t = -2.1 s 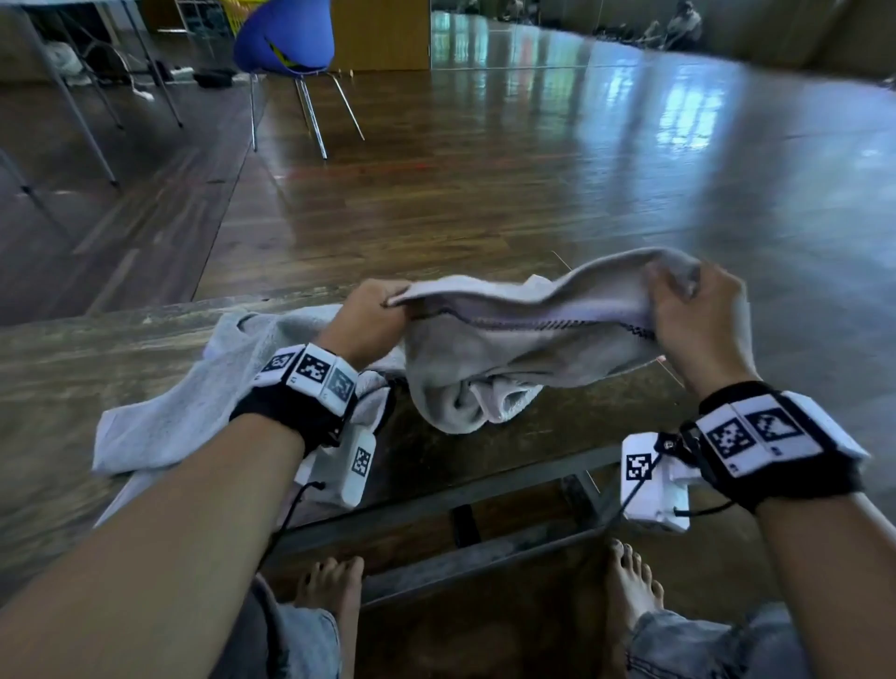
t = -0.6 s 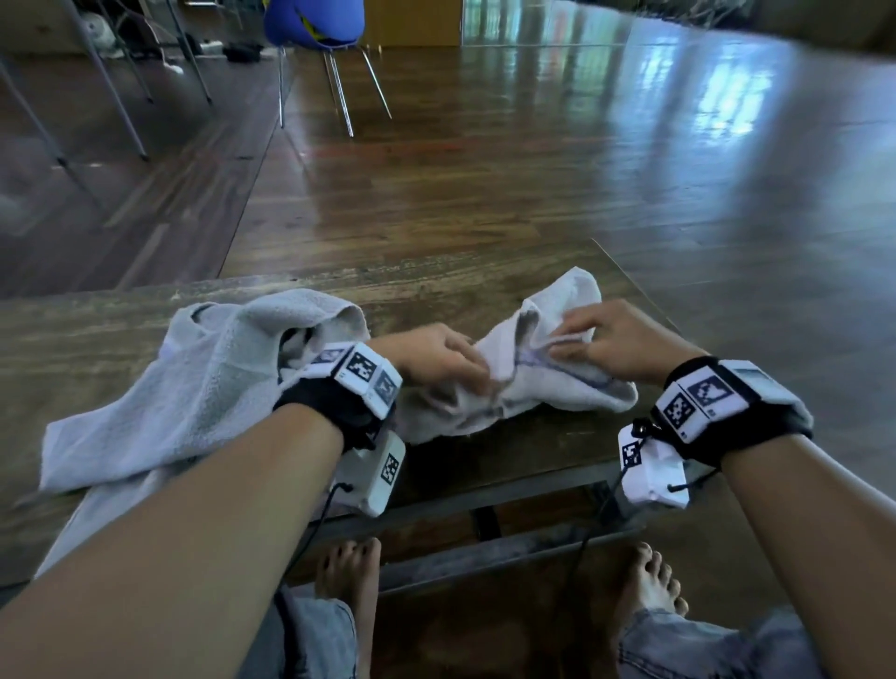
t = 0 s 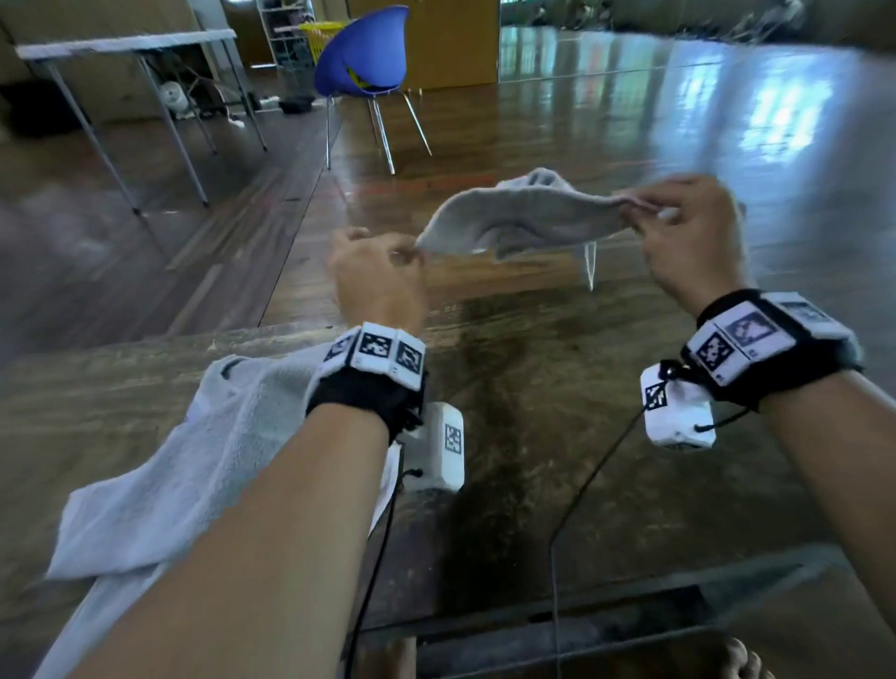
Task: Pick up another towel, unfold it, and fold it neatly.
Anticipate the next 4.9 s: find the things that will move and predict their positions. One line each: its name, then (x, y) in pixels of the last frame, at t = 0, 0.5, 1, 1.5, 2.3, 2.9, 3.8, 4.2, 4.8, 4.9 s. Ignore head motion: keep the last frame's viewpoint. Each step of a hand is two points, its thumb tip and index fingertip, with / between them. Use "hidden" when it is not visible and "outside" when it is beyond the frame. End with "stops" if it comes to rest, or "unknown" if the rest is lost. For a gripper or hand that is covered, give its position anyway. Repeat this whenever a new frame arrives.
light grey towel with checkered stripe: (529, 218) (512, 239) (512, 272) (566, 368) (564, 470) (557, 464) (585, 516) (578, 495) (576, 479) (583, 469)
left hand: (421, 248)/(416, 240) (401, 210)/(401, 217) (416, 291)/(408, 301) (451, 388)/(437, 399) (516, 477)/(491, 472) (496, 442)/(481, 426) (457, 519)/(439, 545) (469, 428)/(445, 411) (497, 524)/(497, 512) (492, 475)/(492, 470)
right hand: (620, 207)/(614, 193) (635, 183)/(639, 168) (612, 277)/(607, 272) (751, 385)/(740, 391) (642, 477)/(636, 469) (636, 430)/(643, 439) (732, 579)/(763, 620) (705, 491)/(705, 461) (706, 522)/(702, 515) (713, 493)/(712, 480)

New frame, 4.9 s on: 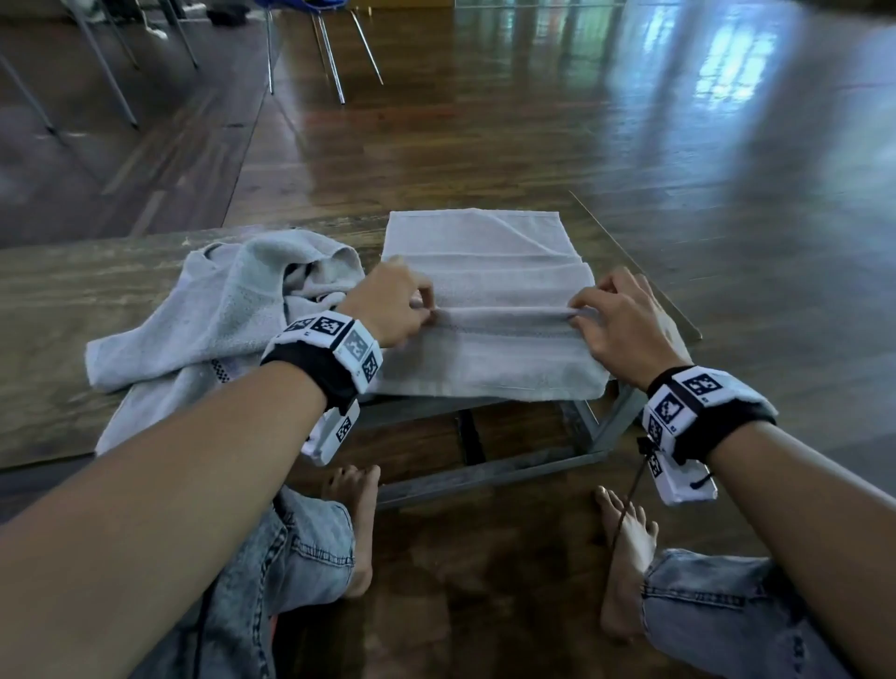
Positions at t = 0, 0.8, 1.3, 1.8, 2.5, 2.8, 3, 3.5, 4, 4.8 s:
light grey towel with checkered stripe: (490, 305) (490, 273) (505, 267) (496, 318) (482, 352) (479, 335) (476, 340) (475, 337) stops
left hand: (427, 310)/(427, 309) (443, 305)/(438, 303) (378, 232)/(389, 236) (423, 317)/(415, 321) (385, 315)/(376, 320) (379, 247)/(365, 265) (392, 272)/(390, 285) (377, 256)/(381, 266) (389, 275)/(387, 275) (382, 267)/(377, 259)
right hand: (573, 317)/(574, 310) (580, 295)/(577, 301) (645, 218)/(626, 233) (594, 300)/(585, 327) (599, 313)/(599, 335) (589, 257)/(593, 270) (565, 281)/(570, 291) (562, 252)/(561, 260) (553, 269)/(555, 271) (578, 257)/(572, 252)

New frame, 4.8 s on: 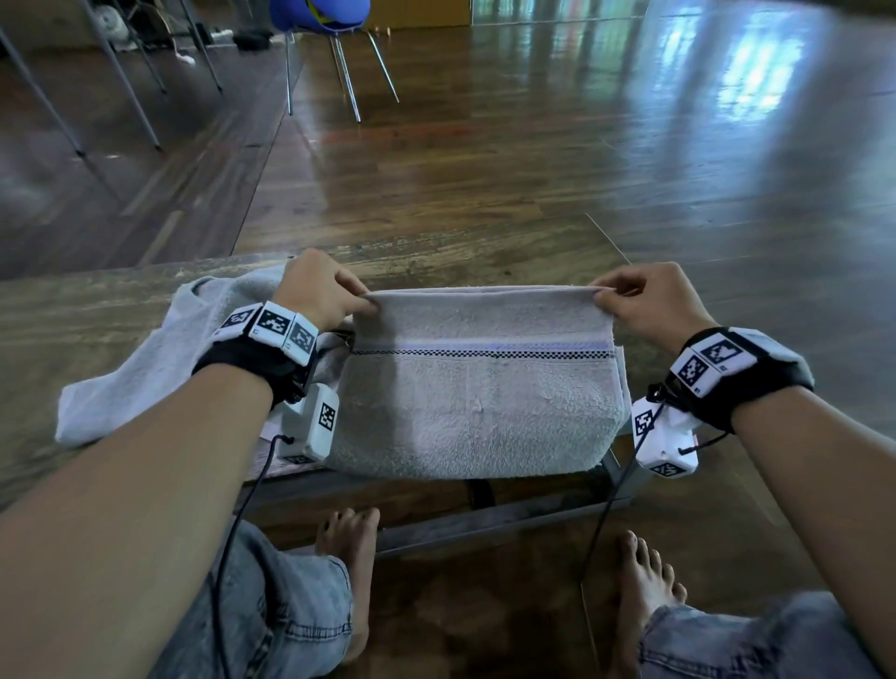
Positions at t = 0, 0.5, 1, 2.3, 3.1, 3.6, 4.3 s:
light grey towel with checkered stripe: (483, 381) (483, 382) (484, 387) (494, 301) (510, 357) (505, 334) (500, 318)
left hand: (376, 308)/(370, 298) (378, 307)/(372, 296) (377, 317)/(371, 305) (383, 334)/(373, 321) (408, 305)/(402, 308) (399, 276)/(398, 278) (392, 322)/(356, 335)
right hand: (595, 296)/(588, 290) (597, 302)/(592, 290) (599, 307)/(589, 295) (623, 340)/(620, 335) (618, 311)/(616, 317) (615, 290)/(612, 284) (617, 333)/(635, 357)

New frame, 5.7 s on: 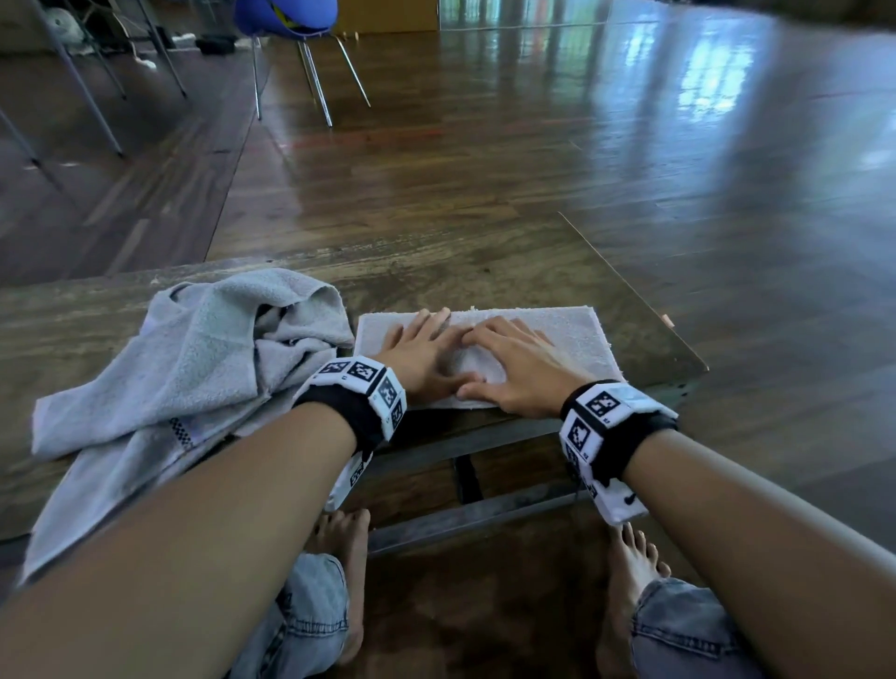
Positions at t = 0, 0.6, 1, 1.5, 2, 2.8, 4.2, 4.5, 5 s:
light grey towel with checkered stripe: (483, 356) (475, 358) (471, 360) (472, 337) (470, 327) (473, 353) (460, 332) (463, 333) (460, 325)
left hand: (478, 379)/(469, 322) (446, 394)/(423, 318) (436, 371)/(410, 317) (412, 367)/(407, 355) (370, 399)/(415, 353) (440, 317)/(405, 334) (500, 367)/(492, 352) (510, 324)/(496, 329) (522, 356)/(513, 354)
right hand: (457, 390)/(460, 345) (487, 380)/(510, 317) (491, 358)/(518, 323) (514, 381)/(479, 330) (496, 375)/(494, 375) (528, 317)/(534, 327) (512, 351)/(515, 353) (518, 352)/(512, 358) (539, 345)/(520, 356)

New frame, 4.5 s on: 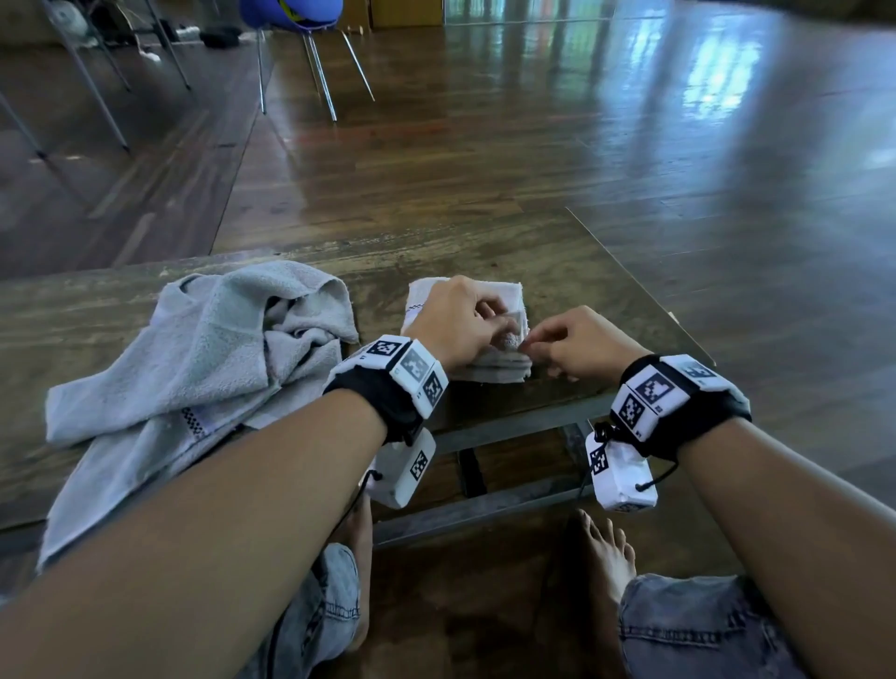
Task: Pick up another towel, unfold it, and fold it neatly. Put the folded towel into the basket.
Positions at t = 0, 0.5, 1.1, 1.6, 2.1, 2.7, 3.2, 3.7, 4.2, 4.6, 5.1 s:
light grey towel with checkered stripe: (473, 326) (470, 319) (482, 362) (476, 353) (477, 351) (488, 313) (143, 164) outside outside outside outside
left hand: (521, 318)/(506, 323) (532, 349)/(523, 348) (472, 336)/(481, 317) (461, 337)/(449, 304) (448, 334)/(425, 306) (480, 279)/(467, 277) outside outside outside outside outside
right hand: (528, 346)/(521, 352) (548, 339)/(530, 350) (488, 334)/(485, 319) (482, 343)/(512, 307) (493, 340)/(539, 308) (532, 288)/(570, 278) (254, 136)/(312, 53) outside outside outside outside

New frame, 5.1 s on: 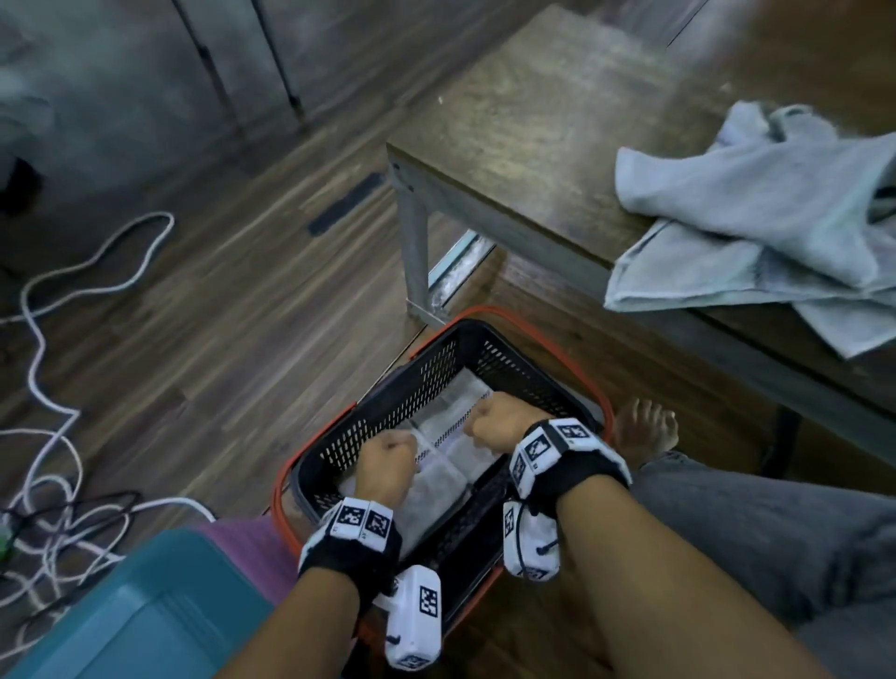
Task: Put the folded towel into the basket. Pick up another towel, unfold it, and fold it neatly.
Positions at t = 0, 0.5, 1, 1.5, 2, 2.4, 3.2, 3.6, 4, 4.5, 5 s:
light grey towel with checkered stripe: (770, 196) (770, 196) outside outside outside outside outside outside outside outside outside
left hand: (408, 446)/(419, 449) (689, 201)/(682, 222) outside unknown
right hand: (469, 420)/(469, 428) (859, 73)/(815, 121) outside unknown

